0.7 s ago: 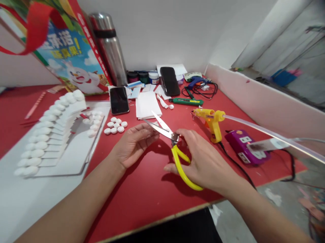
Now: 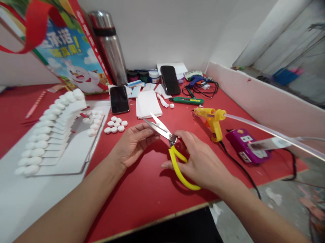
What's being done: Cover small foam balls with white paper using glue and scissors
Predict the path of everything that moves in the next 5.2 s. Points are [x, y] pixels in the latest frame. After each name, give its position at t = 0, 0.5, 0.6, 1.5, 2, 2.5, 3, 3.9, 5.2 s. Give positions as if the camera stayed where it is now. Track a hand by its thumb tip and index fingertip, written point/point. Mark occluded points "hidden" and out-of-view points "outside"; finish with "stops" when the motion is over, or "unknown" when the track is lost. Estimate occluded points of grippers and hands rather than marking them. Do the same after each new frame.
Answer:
scissors with yellow and red handles: [175, 144] [175, 145] [176, 146] [179, 148] [180, 147] [179, 147] [189, 141] [178, 147] [193, 140]
small paper-wrapped foam ball: [155, 126] [156, 128] [157, 128] [158, 130] stops
left hand: [157, 130]/[156, 126] [158, 131]/[158, 127] [158, 132]/[159, 128] [161, 134]/[162, 131] [161, 134]/[162, 131] [162, 135]/[164, 131] [160, 134]/[160, 127] stops
right hand: [162, 163]/[174, 138] [172, 155]/[175, 141] [173, 155]/[176, 141] [178, 157]/[179, 140] [178, 157]/[180, 140] [167, 161]/[178, 139] [176, 151]/[185, 137] [163, 164]/[177, 138] [182, 146]/[188, 137]

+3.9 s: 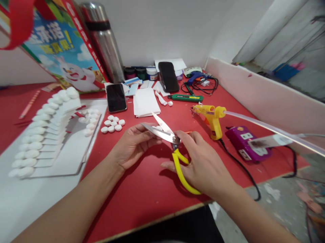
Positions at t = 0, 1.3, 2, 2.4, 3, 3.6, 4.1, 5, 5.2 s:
scissors with yellow and red handles: [177, 146] [192, 138] [179, 146] [181, 147] [184, 137] [179, 135] [177, 141] [174, 145] [175, 145]
small paper-wrapped foam ball: [158, 129] [158, 130] [157, 130] [157, 130] [157, 129] [152, 123] [154, 124] [154, 127] [154, 127]
left hand: [158, 133]/[157, 127] [156, 132]/[157, 125] [160, 135]/[160, 133] [159, 136]/[160, 134] [159, 134]/[157, 127] [155, 126]/[154, 120] [156, 130]/[154, 125] [158, 131]/[156, 128] [158, 132]/[156, 128]
right hand: [162, 164]/[175, 137] [181, 145]/[186, 135] [166, 164]/[175, 136] [169, 163]/[177, 138] [184, 140]/[188, 134] [175, 141]/[183, 138] [163, 164]/[175, 134] [163, 162]/[171, 137] [165, 162]/[172, 137]

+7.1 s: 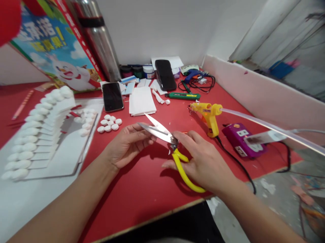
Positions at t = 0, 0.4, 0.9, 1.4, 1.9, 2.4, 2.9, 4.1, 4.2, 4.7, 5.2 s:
scissors with yellow and red handles: [175, 146] [175, 146] [186, 138] [183, 135] [177, 132] [173, 141] stops
small paper-wrapped foam ball: [152, 129] [152, 128] [154, 129] [151, 128] [150, 125] [149, 123] [150, 124] [149, 122] [149, 122] [149, 119] [146, 118]
left hand: [153, 133]/[154, 129] [153, 133]/[153, 130] [153, 132]/[156, 124] [152, 131]/[151, 125] [154, 128]/[151, 122] [152, 125]/[149, 120] [153, 126]/[152, 121] [151, 122]/[152, 117] [151, 122]/[152, 117] [153, 121]/[153, 114] [147, 119]/[147, 113]
right hand: [162, 166]/[172, 138] [163, 165]/[172, 136] [177, 143]/[181, 135] [178, 140]/[183, 133] [177, 138]/[182, 137] [147, 117]/[154, 123] [150, 121]/[154, 126] [150, 120]/[154, 124] [150, 120]/[155, 124] [153, 113]/[154, 120] [152, 115]/[151, 113]

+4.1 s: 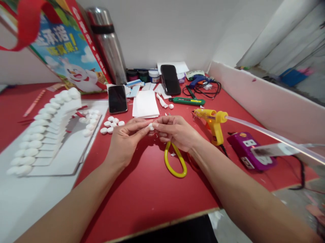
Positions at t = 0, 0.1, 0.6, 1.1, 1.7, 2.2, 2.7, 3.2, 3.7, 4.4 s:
scissors with yellow and red handles: [175, 148] [175, 148] [175, 148] [175, 148] [175, 148] [175, 148] [175, 148] [179, 140] [176, 141] [171, 144]
left hand: [153, 127]/[154, 122] [152, 127]/[154, 122] [155, 125]/[155, 118] [149, 123]/[149, 117] [150, 121]/[154, 118] [149, 121]/[149, 129] [148, 125]/[149, 121] [148, 129]/[149, 121] [149, 129]/[149, 124] [153, 133]/[151, 129]
right hand: [152, 124]/[156, 128] [152, 125]/[157, 129] [155, 117]/[156, 125] [155, 119]/[154, 118] [151, 119]/[153, 122] [147, 128]/[144, 123] [150, 122]/[154, 114] [180, 151]/[183, 144] unknown

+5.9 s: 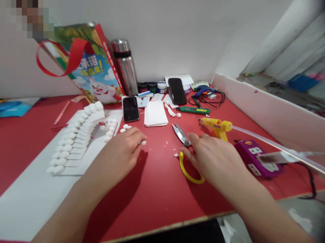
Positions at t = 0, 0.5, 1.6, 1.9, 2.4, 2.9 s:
scissors with yellow and red handles: [187, 146] [199, 147] stops
small paper-wrapped foam ball: [144, 142] [127, 145] stops
crumpled strip of white paper: [170, 109] [170, 109] [163, 108] [158, 124] [170, 144] [163, 159]
left hand: [144, 143]/[147, 145] [132, 143]/[134, 142] [164, 107]/[164, 107] [160, 120]/[156, 116] [172, 145]/[164, 136] [167, 155]/[164, 140]
right hand: [184, 147]/[192, 146] [158, 127]/[160, 131] [171, 113]/[169, 110] [158, 122]/[163, 126] [170, 145]/[174, 147] [177, 163]/[182, 156]

